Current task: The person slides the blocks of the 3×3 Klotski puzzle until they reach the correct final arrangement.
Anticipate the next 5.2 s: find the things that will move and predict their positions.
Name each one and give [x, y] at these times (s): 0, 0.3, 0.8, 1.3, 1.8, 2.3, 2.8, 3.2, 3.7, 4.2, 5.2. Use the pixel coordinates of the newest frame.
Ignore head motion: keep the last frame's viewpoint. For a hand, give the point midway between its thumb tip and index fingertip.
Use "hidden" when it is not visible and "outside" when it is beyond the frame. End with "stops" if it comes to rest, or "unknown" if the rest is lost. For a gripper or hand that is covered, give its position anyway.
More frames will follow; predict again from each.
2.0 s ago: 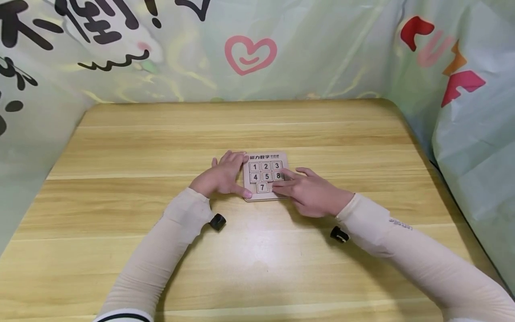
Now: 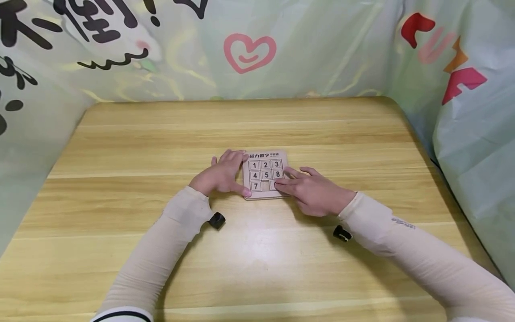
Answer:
number 8 puzzle tile: [278, 174] [278, 174] [278, 174] hidden hidden hidden hidden hidden hidden hidden [267, 186]
right hand: [289, 192] [291, 191] [281, 189] [279, 181] [279, 184] [278, 181] [277, 184] [289, 178] [290, 183] [281, 177] [274, 189]

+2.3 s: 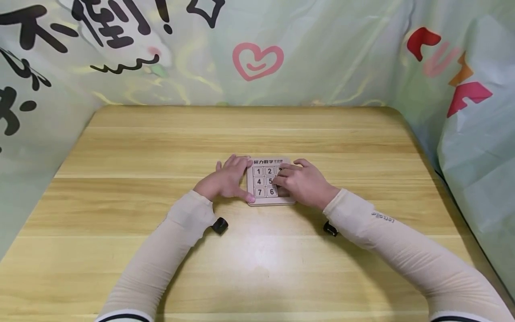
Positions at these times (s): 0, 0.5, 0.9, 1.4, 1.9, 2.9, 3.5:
number 6 puzzle tile: [272, 191] [272, 192] [283, 192] [283, 191] hidden hidden [281, 181]
right hand: [283, 187] [281, 190] [294, 184] [295, 189] [285, 183] [278, 194] unknown

